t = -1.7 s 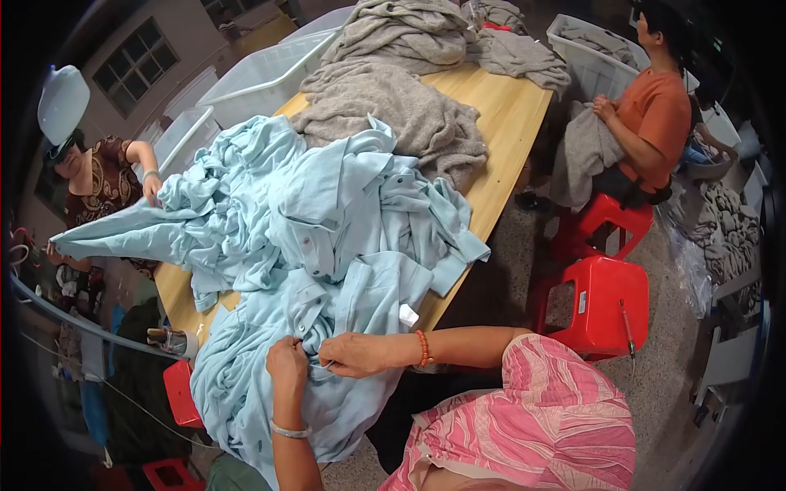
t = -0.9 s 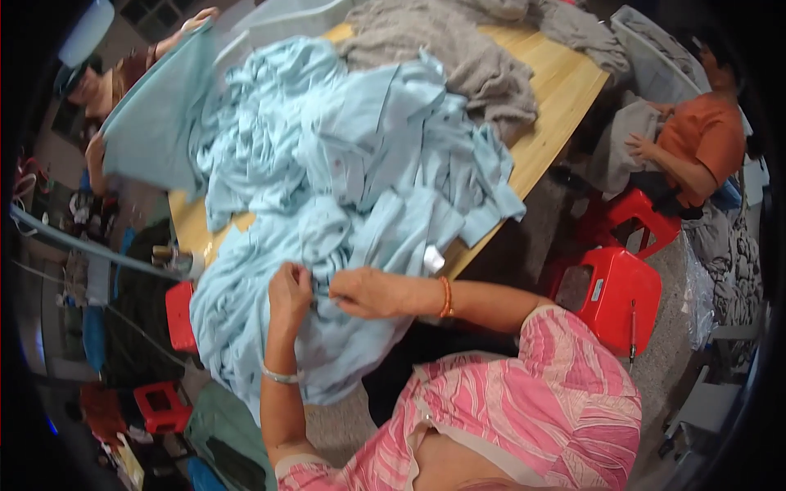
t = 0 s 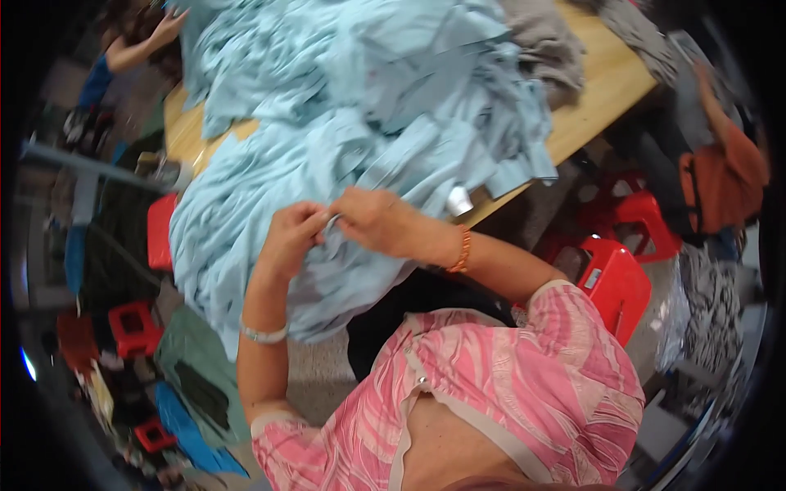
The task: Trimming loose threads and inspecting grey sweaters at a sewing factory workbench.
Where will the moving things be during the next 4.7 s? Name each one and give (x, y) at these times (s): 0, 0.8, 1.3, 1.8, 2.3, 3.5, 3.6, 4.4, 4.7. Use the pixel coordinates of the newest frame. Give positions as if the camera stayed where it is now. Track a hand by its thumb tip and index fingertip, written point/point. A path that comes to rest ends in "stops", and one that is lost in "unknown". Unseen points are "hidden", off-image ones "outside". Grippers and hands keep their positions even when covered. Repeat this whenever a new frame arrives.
light blue buttoned cardigan: (344, 203) (333, 229) (335, 236) (335, 238) (332, 238) (338, 207) (335, 207) (337, 213) (335, 214)
left hand: (326, 212)/(329, 216) (315, 235)/(317, 239) (292, 243)/(290, 237) (344, 235)/(334, 228) (330, 233)/(325, 227) (326, 188)/(327, 193) (324, 193)/(326, 198) (316, 215)/(318, 216) (312, 227)/(314, 229)
right hand: (344, 223)/(339, 213) (337, 240)/(333, 234) (356, 220)/(353, 212) (346, 212)/(353, 223) (342, 229)/(342, 220) (340, 211)/(337, 199) (339, 210)/(335, 197) (335, 225)/(337, 217) (333, 236)/(334, 226)

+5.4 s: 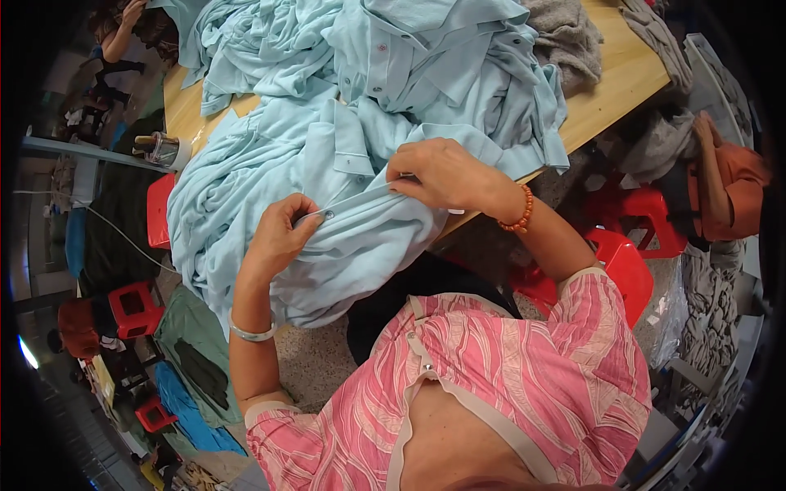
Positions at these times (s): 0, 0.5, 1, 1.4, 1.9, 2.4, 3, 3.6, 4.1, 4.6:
light blue buttoned cardigan: (350, 209) (355, 210) (361, 206) (363, 200) (365, 200) (366, 201) (364, 205) (361, 193) (352, 189) (351, 173)
left hand: (320, 215)/(317, 216) (378, 112)/(377, 113) (364, 145)/(350, 130) (380, 121)/(379, 87) (386, 191)/(377, 190) (386, 196)/(380, 192) (378, 207)/(373, 200) (371, 166)/(374, 157) (367, 158)/(362, 157) (369, 149)/(368, 154)
right hand: (396, 187)/(397, 180) (406, 191)/(409, 182) (404, 192)/(403, 186) (405, 168)/(403, 166) (398, 177)/(398, 166) (411, 172)/(402, 154) (396, 194)/(398, 191) (398, 193)/(396, 184) (394, 186)/(390, 175) (381, 165)/(388, 154)

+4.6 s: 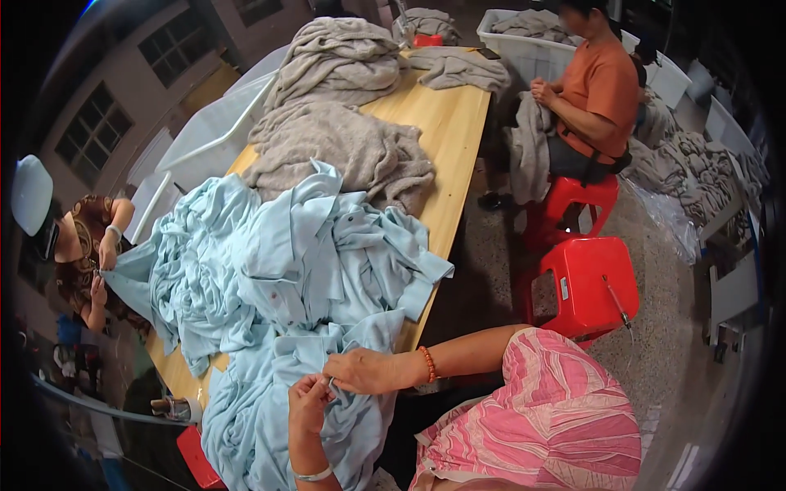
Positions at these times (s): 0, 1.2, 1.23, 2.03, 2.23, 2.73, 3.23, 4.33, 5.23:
light blue buttoned cardigan: (322, 399) (344, 408) (343, 411) (342, 412) (342, 411) (346, 412) (345, 411) (345, 413) (353, 418)
left hand: (323, 377)/(325, 379) (340, 389)/(342, 390) (341, 389)/(344, 390) (329, 408)/(324, 401) (363, 393)/(352, 381) (368, 396)/(361, 394) (373, 394)/(368, 395) (376, 395)/(369, 397) (375, 366)/(374, 362)
right hand: (336, 383)/(336, 374) (359, 389)/(353, 384) (359, 389)/(353, 384) (373, 378)/(372, 372) (369, 381)/(370, 378) (362, 380)/(370, 382) (369, 390)/(372, 382) (374, 394)/(373, 385) (399, 386)/(394, 381)

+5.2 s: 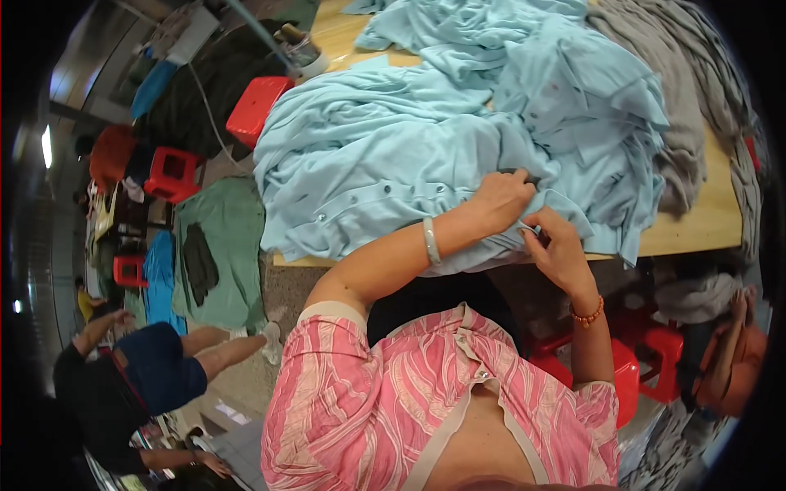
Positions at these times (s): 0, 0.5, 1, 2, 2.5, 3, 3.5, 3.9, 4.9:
light blue buttoned cardigan: (454, 196) (470, 184) (434, 180) (460, 214) (458, 209) (476, 234) (463, 205) (515, 295) hidden
bundle of light blue cardigans: (583, 129) (583, 129) (583, 129) (583, 129) (583, 129) (583, 129) (583, 129) (583, 129) (602, 108)
left hand: (519, 195)/(521, 192) (516, 184)/(510, 189) (492, 178)/(484, 189) (523, 222)/(520, 219) (525, 217)/(525, 216) (529, 234)/(528, 238) (453, 231)/(445, 175) (352, 194)/(347, 151) (608, 111)/(587, 89)
right hand: (525, 230)/(529, 223) (522, 206)/(527, 196) (499, 199)/(500, 184) (537, 218)/(532, 216) (536, 219)/(533, 218) (540, 248)/(536, 243) (589, 243)/(576, 228) (648, 398)/(634, 385) (624, 198)/(605, 185)

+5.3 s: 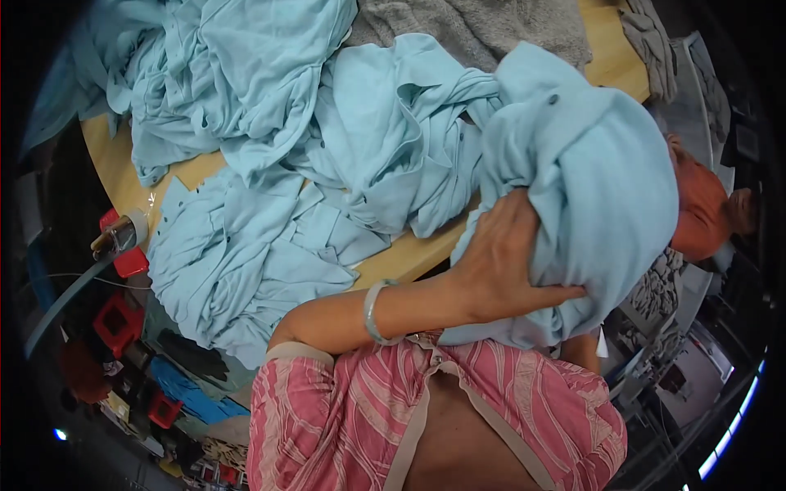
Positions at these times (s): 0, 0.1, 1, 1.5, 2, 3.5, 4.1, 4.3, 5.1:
bundle of light blue cardigans: (540, 184) (548, 191) (450, 149) (511, 156) (493, 153) hidden hidden hidden hidden
left hand: (566, 289)/(539, 188) (578, 303)/(557, 198) (465, 191)/(408, 143) (545, 237)/(508, 184) (459, 193)/(426, 169) unknown

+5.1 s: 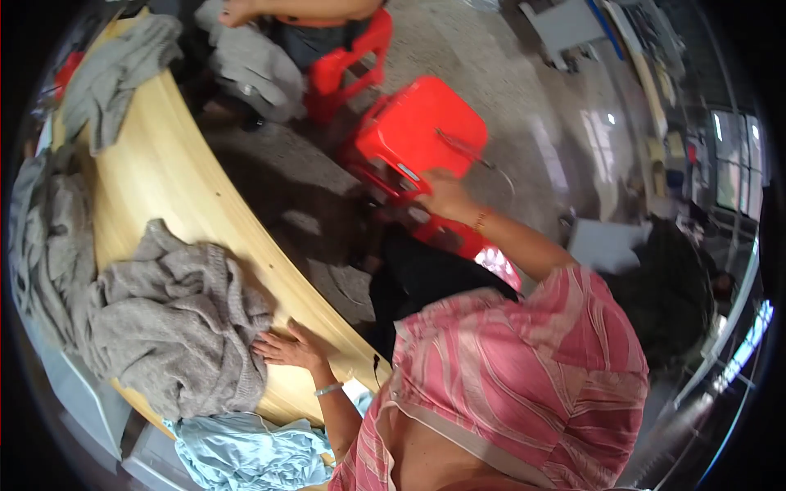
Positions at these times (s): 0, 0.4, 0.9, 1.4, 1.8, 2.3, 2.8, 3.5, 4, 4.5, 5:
red-handled long metal tool: (464, 149) (464, 149) (487, 147) (281, 148) hidden (85, 78) (178, 202) (175, 261) (158, 217) (153, 181) (152, 199)
grey knit sweater: (178, 325) (178, 325) (178, 325) (178, 325) (178, 325) (178, 325) (209, 337) (200, 353) (172, 344) (208, 350) (201, 332)
left hand: (291, 322)/(259, 333) (294, 329)/(265, 338) (266, 302)/(247, 320) (273, 285)/(251, 303) (306, 310)/(271, 329) (270, 340)/(248, 345) (223, 364)/(216, 362) (193, 379)/(184, 397) (195, 312)/(189, 318) (168, 319)/(164, 330) (236, 272)/(232, 274)
right hand: (427, 203)/(429, 181) (488, 172)/(493, 171) (502, 172)/(509, 177) (379, 205)/(383, 190) unknown

